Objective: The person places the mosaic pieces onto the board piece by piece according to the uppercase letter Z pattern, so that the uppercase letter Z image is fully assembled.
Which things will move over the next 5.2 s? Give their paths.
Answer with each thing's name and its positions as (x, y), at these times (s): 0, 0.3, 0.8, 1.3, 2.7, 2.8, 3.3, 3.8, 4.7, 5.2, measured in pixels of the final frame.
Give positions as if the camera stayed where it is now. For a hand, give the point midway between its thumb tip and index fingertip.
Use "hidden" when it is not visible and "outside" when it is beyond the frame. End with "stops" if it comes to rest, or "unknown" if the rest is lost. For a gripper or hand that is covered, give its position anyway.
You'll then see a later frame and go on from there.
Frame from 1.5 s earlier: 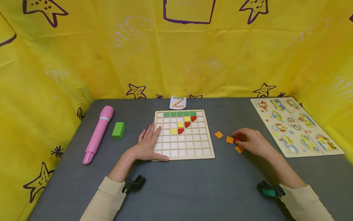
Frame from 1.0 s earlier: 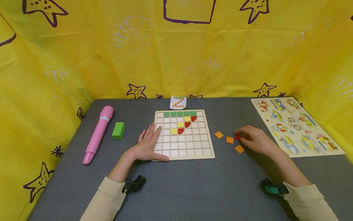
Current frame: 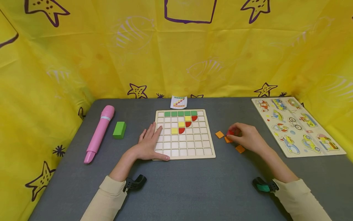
red quarter-circle mosaic piece: (232, 132) (216, 133) (192, 134) (176, 136) stops
yellow square mosaic piece: hidden (252, 132) (252, 132) (252, 132) (252, 132) (251, 132) (247, 132) (240, 131) (226, 128) (202, 131)
right hand: (227, 135) (212, 136) (188, 137) (172, 138) (225, 129) (230, 129) (241, 131) (236, 130) (225, 129) (201, 132)

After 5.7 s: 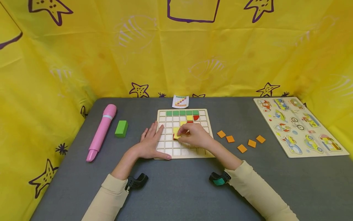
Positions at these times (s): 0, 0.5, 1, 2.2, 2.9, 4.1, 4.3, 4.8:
yellow square mosaic piece: (177, 136) (168, 137) stops
orange square mosaic piece: (221, 134) (221, 134) (221, 134) (222, 134) (219, 132) (172, 143) (169, 143) (168, 144)
right hand: (177, 139) (167, 139) (168, 139) (222, 135) (218, 134) (173, 145) stops

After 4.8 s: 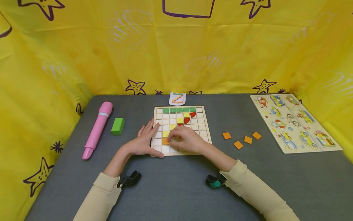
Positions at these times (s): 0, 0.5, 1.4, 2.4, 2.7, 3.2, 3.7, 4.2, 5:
orange square mosaic piece: (226, 135) (226, 135) (227, 135) (201, 138) (187, 139) (175, 141) stops
right hand: (167, 144) (188, 140) (224, 136) (199, 139) (185, 141) (172, 143) (171, 144) (187, 142) (228, 143)

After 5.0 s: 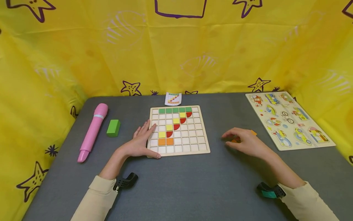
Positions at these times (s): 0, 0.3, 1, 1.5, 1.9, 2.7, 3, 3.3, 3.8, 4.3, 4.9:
orange square mosaic piece: (234, 142) (234, 144) (228, 142) (210, 140) (194, 141) (177, 141) stops
right hand: (223, 142) (231, 144) (227, 144) (210, 142) (193, 143) (177, 143) (185, 141) (198, 141) (222, 142) (240, 141) (240, 138)

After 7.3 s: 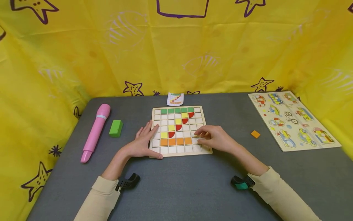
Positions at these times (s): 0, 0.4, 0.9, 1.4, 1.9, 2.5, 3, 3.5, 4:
orange square mosaic piece: (255, 134) (255, 134) (255, 134) (255, 134) (253, 135) (233, 137) (205, 140) (196, 140) (195, 140)
right hand: (195, 139) (218, 137) (242, 135) (251, 135) (249, 135) (230, 136) (201, 141) (193, 141) (193, 141)

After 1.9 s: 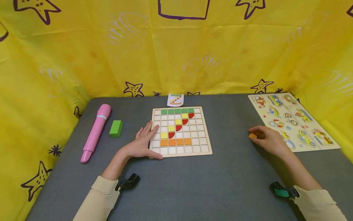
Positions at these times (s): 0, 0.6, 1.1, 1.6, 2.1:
orange square mosaic piece: (253, 136) (233, 138) (205, 140) (196, 141) (195, 141)
right hand: (249, 136) (229, 137) (201, 142) (192, 142) (193, 142)

